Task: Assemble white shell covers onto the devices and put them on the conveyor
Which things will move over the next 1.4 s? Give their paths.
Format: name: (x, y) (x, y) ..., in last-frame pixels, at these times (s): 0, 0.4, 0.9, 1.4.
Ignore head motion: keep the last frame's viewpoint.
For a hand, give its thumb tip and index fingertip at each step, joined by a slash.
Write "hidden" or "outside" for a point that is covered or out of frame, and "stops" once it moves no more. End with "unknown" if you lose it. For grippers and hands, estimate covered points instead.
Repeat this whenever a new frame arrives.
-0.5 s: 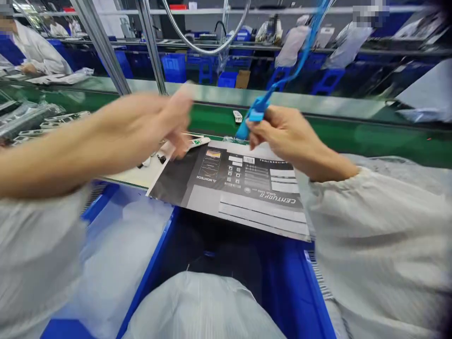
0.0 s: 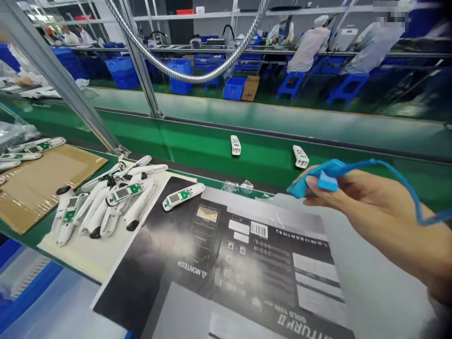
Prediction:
right hand: (310, 179)/(309, 190) (271, 186)/(270, 190) (243, 279)/(242, 269) (201, 222)/(201, 228)

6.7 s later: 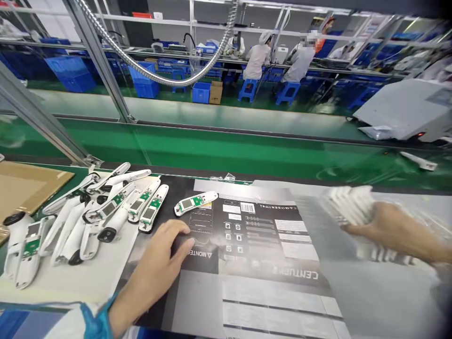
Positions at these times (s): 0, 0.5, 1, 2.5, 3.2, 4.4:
white device with green circuit board: (196, 202) (208, 206) hidden (163, 248) (214, 240) (196, 228)
left hand: (192, 238)/(192, 234) (198, 223)/(210, 227) unknown

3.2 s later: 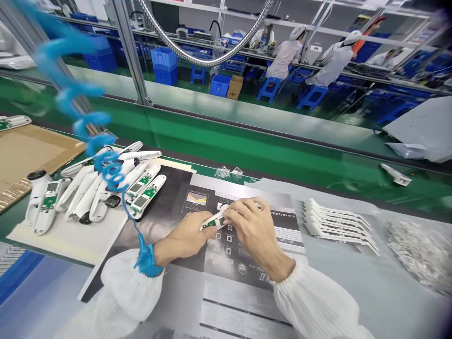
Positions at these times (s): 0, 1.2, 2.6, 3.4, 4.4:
white device with green circuit board: (214, 222) (198, 209) (221, 226) (192, 218) (194, 211)
white shell cover: hidden hidden (330, 238) (251, 231) (247, 231)
left hand: (216, 222)/(212, 229) (209, 207)/(203, 216) (235, 226)/(225, 237) (245, 241)/(245, 231) (192, 219)/(187, 209)
right hand: (227, 214)/(226, 220) (328, 239)/(325, 234) (357, 252)/(343, 244) (266, 228)/(254, 211) (246, 233)/(247, 228)

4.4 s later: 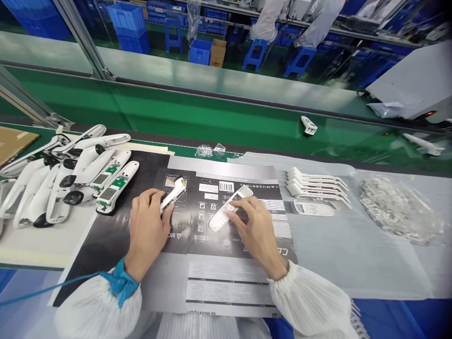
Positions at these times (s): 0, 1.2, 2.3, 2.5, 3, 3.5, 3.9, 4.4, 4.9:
white device with green circuit board: (172, 196) (171, 196) (203, 214) (211, 212) (201, 220) (177, 164) (140, 100) (102, 87) (102, 87)
white shell cover: (230, 208) (227, 212) (195, 224) (208, 219) (198, 227) (176, 161) (140, 97) (101, 87) (101, 87)
white device with green circuit board: (309, 125) (309, 125) (309, 125) (309, 125) (309, 125) (309, 125) (309, 125) (200, 95) (226, 180)
left hand: (171, 204)/(166, 195) (168, 204)/(168, 197) (210, 220)/(212, 210) (219, 226)/(220, 205) (214, 220)/(211, 198) (186, 165)/(185, 164) (148, 114)/(142, 112) (182, 117)/(184, 106) (213, 184)/(210, 185)
right hand: (229, 210)/(230, 205) (230, 211)/(231, 209) (222, 210)/(220, 197) (234, 193)/(220, 199) (229, 198)/(212, 201) unknown

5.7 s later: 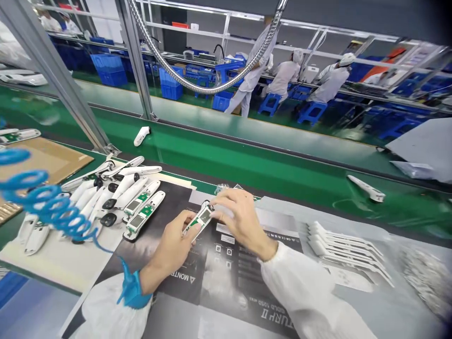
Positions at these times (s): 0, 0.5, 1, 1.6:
white shell cover: (348, 278) (348, 278) (345, 282) (264, 256)
white device with green circuit board: (199, 222) (219, 236) (242, 252) (260, 267)
right hand: (216, 209)/(213, 207) (242, 191)/(244, 189) (351, 284)/(341, 275) (283, 255)/(278, 233)

